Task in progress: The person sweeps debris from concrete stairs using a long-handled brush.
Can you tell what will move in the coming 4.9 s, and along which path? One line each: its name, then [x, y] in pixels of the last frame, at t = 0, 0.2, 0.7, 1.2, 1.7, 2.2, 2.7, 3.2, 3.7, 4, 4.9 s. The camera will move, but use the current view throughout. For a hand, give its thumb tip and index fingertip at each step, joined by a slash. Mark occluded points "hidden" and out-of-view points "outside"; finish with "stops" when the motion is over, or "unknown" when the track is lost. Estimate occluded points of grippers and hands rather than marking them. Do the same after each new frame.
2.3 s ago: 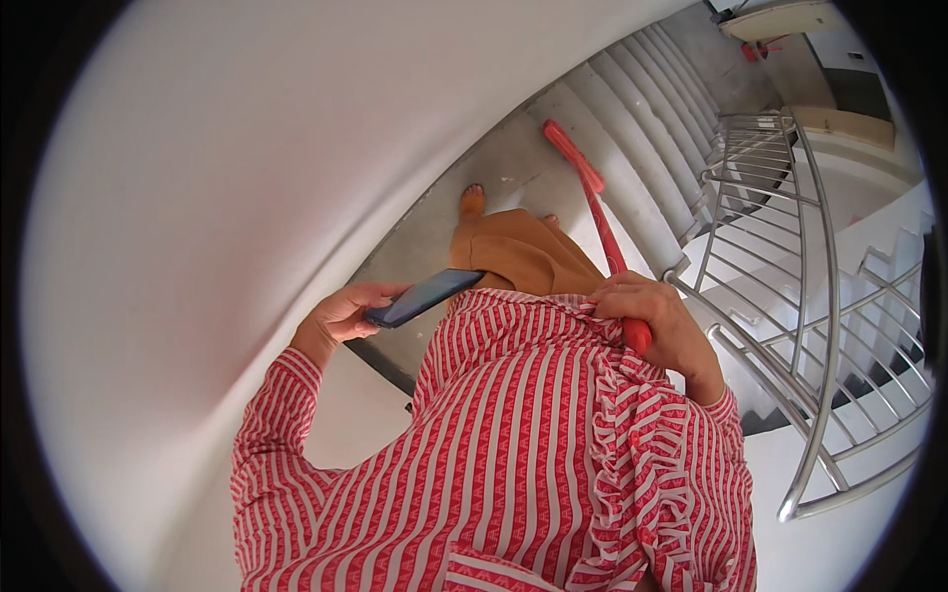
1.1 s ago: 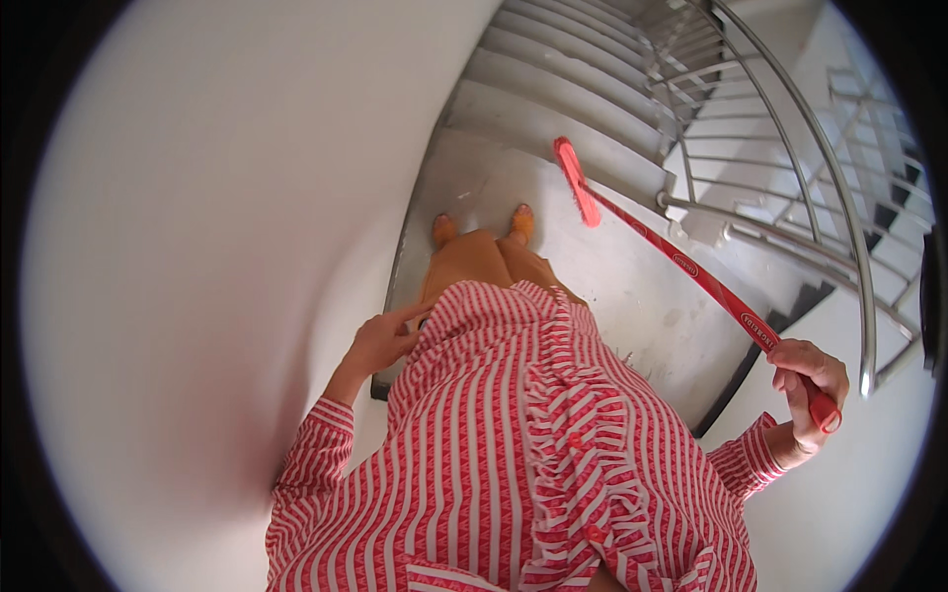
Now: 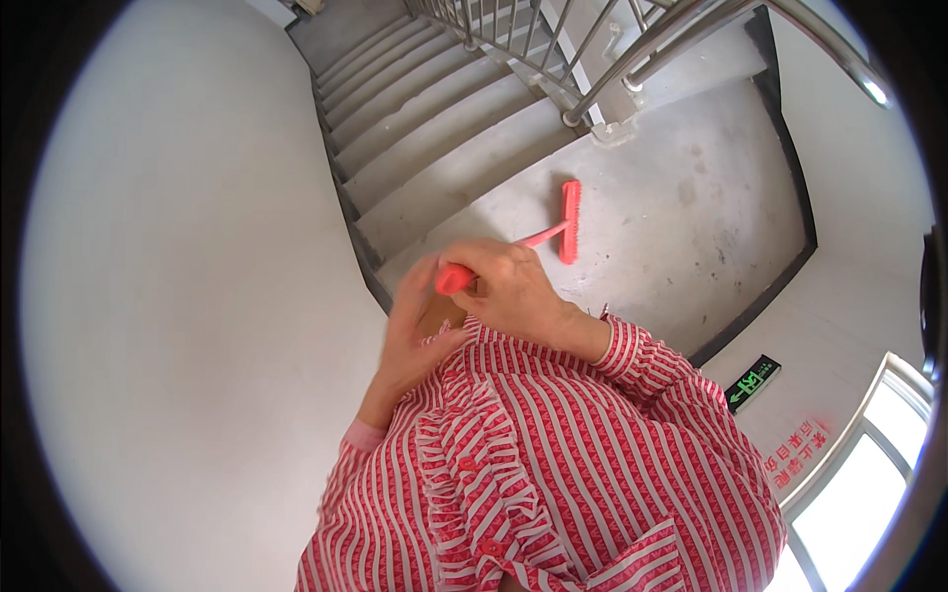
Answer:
red long-handled broom: [539, 238] [532, 244] [445, 254] [563, 224] [562, 241] [591, 222] [627, 282] [638, 296] [694, 318] [702, 352] [659, 309]
left hand: [475, 326]/[456, 269] [535, 309]/[532, 252] [471, 279]/[467, 260] [417, 425]/[427, 420] [422, 406]/[431, 408] [442, 399]/[449, 400] [379, 420]/[378, 414] [299, 392]/[289, 380] [214, 386]/[196, 368] [149, 373]/[130, 353] [251, 436]/[202, 395]
right hand: [481, 295]/[479, 276] [533, 255]/[537, 245] [468, 233]/[470, 226] [571, 208]/[568, 211] [578, 219]/[583, 225] [577, 212]/[578, 216] [622, 283]/[612, 279] [612, 310]/[607, 303] [617, 310]/[614, 305] [613, 296]/[611, 293] [611, 301]/[612, 299]

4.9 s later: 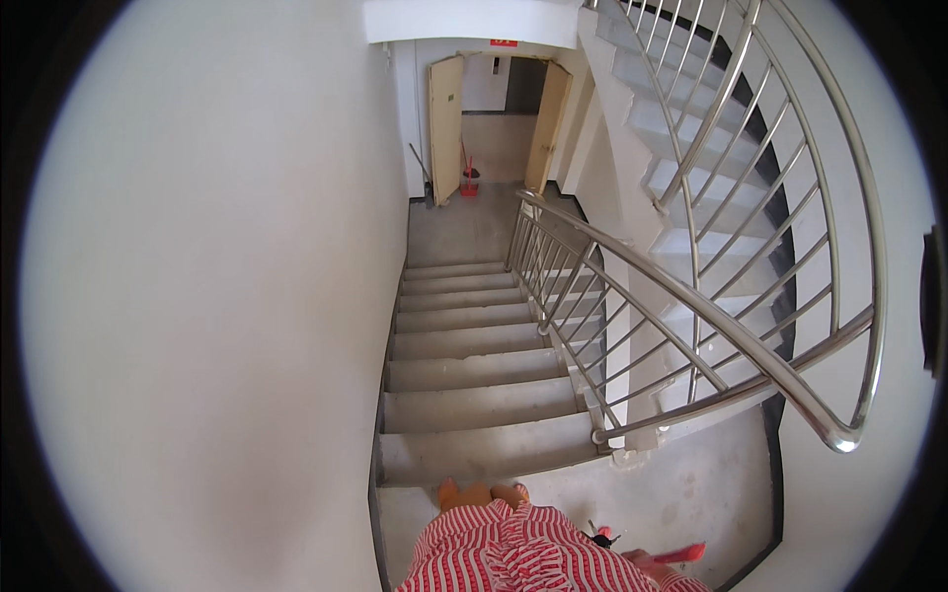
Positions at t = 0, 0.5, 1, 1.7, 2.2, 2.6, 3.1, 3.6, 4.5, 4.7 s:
red long-handled broom: [662, 558] [581, 487] [470, 450] [515, 437] [445, 429] [456, 458] [391, 455] [381, 464] [379, 465] [384, 457]
left hand: [420, 471]/[388, 410] [574, 495]/[581, 456] [467, 473]/[457, 467] [465, 435]/[463, 457] [368, 423]/[362, 450] [389, 443]/[389, 469] [344, 466]/[336, 494] [358, 476]/[346, 499] [390, 508]/[355, 513] [404, 512]/[372, 520]
right hand: [626, 546]/[626, 545] [591, 489]/[590, 488] [487, 456]/[491, 454] [521, 462]/[527, 460] [429, 463]/[439, 464] [465, 486]/[468, 481] [391, 485]/[400, 482] [389, 487]/[397, 485] [388, 484]/[397, 486] [389, 473]/[397, 475]

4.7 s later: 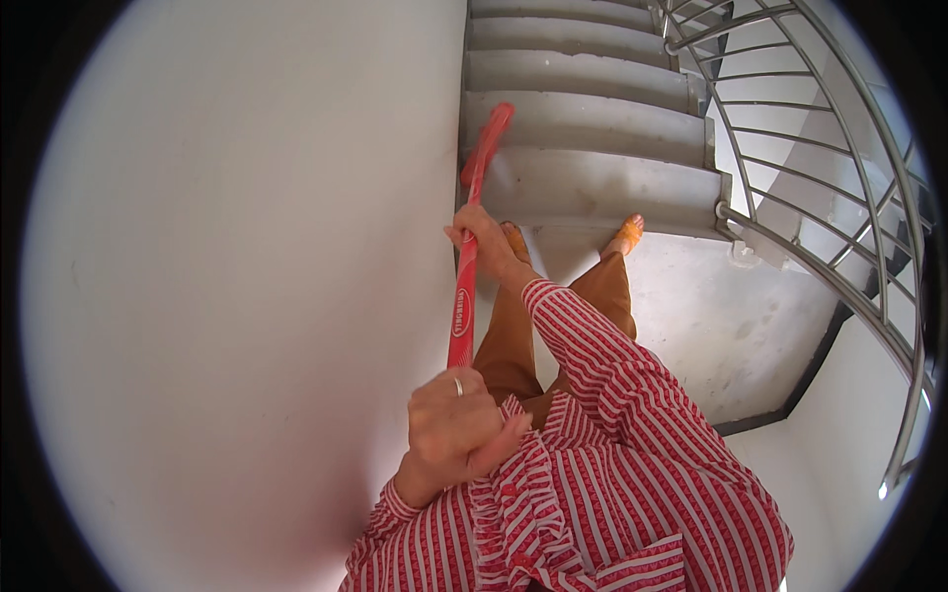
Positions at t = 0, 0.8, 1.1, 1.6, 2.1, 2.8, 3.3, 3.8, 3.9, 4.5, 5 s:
red long-handled broom: [470, 240] [508, 224] [583, 239] [617, 242] [519, 238] [547, 214] [475, 220] [487, 244] [494, 244] [464, 255] [485, 216]
left hand: [541, 416]/[489, 442] [549, 429]/[494, 442] [507, 336]/[502, 371] [604, 282]/[594, 309] [250, 372]/[267, 415] [462, 405]/[411, 414] [405, 270]/[374, 320] [429, 343]/[394, 378] [445, 326]/[408, 357] [515, 359]/[468, 389] [607, 370]/[564, 391]
right hand: [464, 236]/[476, 239] [511, 222]/[524, 219] [595, 244]/[600, 237] [613, 249]/[613, 242] [480, 281]/[483, 270] [510, 240]/[515, 238] [458, 237]/[464, 235] [482, 263]/[492, 258] [489, 259]/[498, 254] [468, 257]/[479, 255] [480, 213]/[491, 209]

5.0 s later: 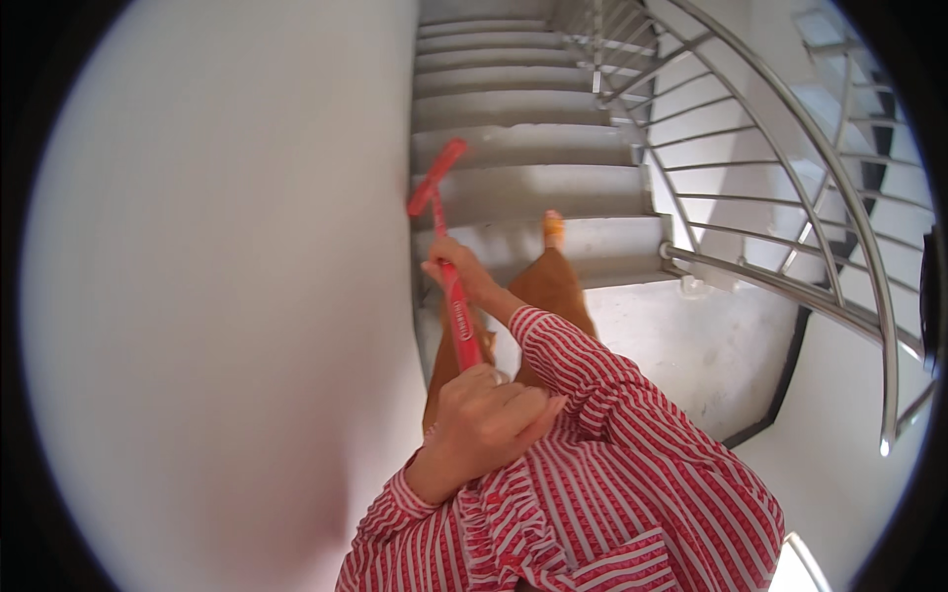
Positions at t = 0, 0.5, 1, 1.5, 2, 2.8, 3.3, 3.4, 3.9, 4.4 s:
red long-handled broom: [449, 271] [531, 231] [485, 338] [559, 275] [487, 331] [440, 359] [465, 348] [446, 358] [416, 383] [417, 370]
left hand: [568, 403]/[527, 425] [494, 323]/[497, 352] [485, 428]/[489, 467] [529, 327]/[525, 368] [540, 478]/[529, 491] [433, 450]/[438, 486] [456, 435]/[441, 461] [453, 441]/[433, 471] [422, 501]/[410, 532] [505, 476]/[486, 512]
right hand: [443, 274]/[454, 270] [546, 227]/[542, 222] [496, 324]/[498, 318] [550, 280]/[560, 279] [485, 342]/[500, 333] [453, 361]/[459, 355] [488, 344]/[489, 338] [470, 350]/[475, 345] [436, 380]/[445, 373] [431, 362]/[440, 356]

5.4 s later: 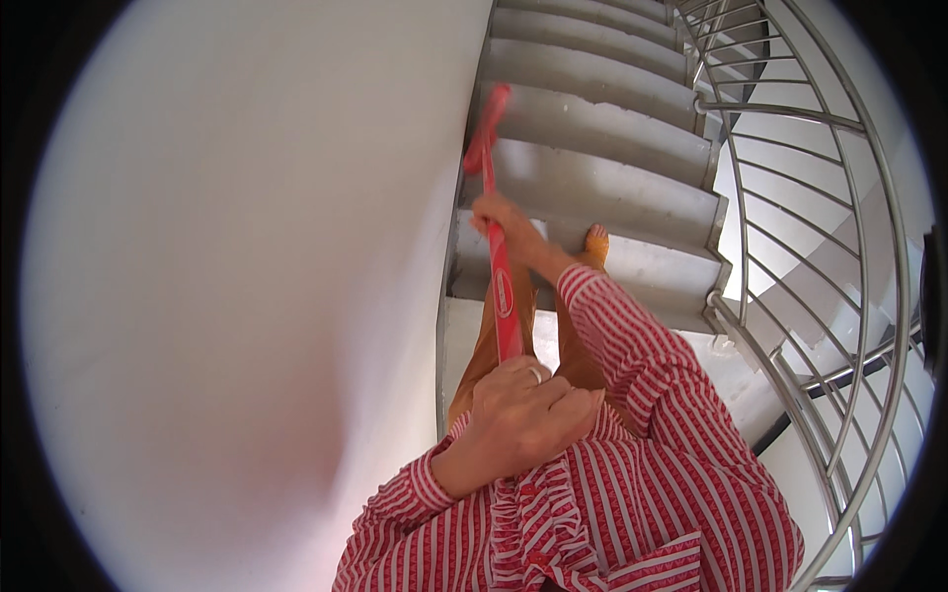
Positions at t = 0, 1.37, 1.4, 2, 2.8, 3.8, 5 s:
red long-handled broom: [495, 234] [608, 201] [617, 203] [593, 151] [583, 164] [504, 171] [480, 201]
left hand: [608, 398]/[577, 419] [632, 390]/[641, 359] [638, 384]/[653, 350] [665, 221]/[681, 185] [662, 295]/[700, 271] [526, 217]/[512, 233] [436, 252]/[441, 275]
right hand: [494, 227]/[507, 225] [593, 206]/[598, 202] [601, 211]/[605, 208] [546, 162]/[558, 161] [514, 175]/[532, 185] [477, 199]/[491, 195] [479, 230]/[484, 225]

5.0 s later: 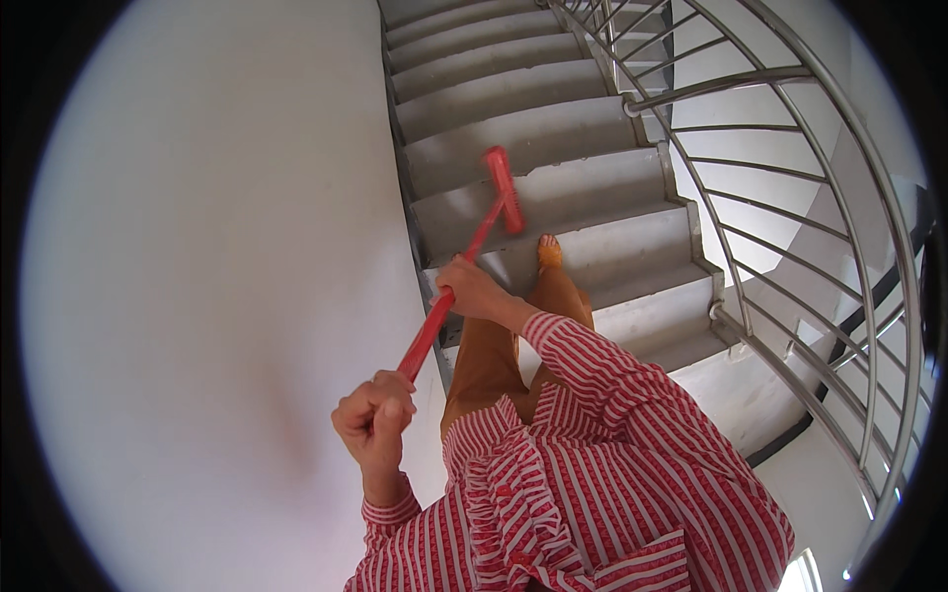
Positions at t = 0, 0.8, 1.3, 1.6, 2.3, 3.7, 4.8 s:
red long-handled broom: [449, 295] [435, 307] [615, 222] [534, 269] [430, 282] [429, 320] [455, 288]
left hand: [410, 392]/[423, 405] [447, 444]/[449, 453] [609, 265]/[606, 281] [517, 376]/[516, 391] [443, 347]/[439, 374] [500, 462]/[482, 469] [594, 393]/[568, 405]
right hand: [462, 306]/[466, 299] [442, 318]/[455, 307] [616, 231]/[626, 226] [533, 288]/[541, 283] [421, 294]/[440, 290] [447, 313]/[458, 308] [474, 287]/[485, 279]

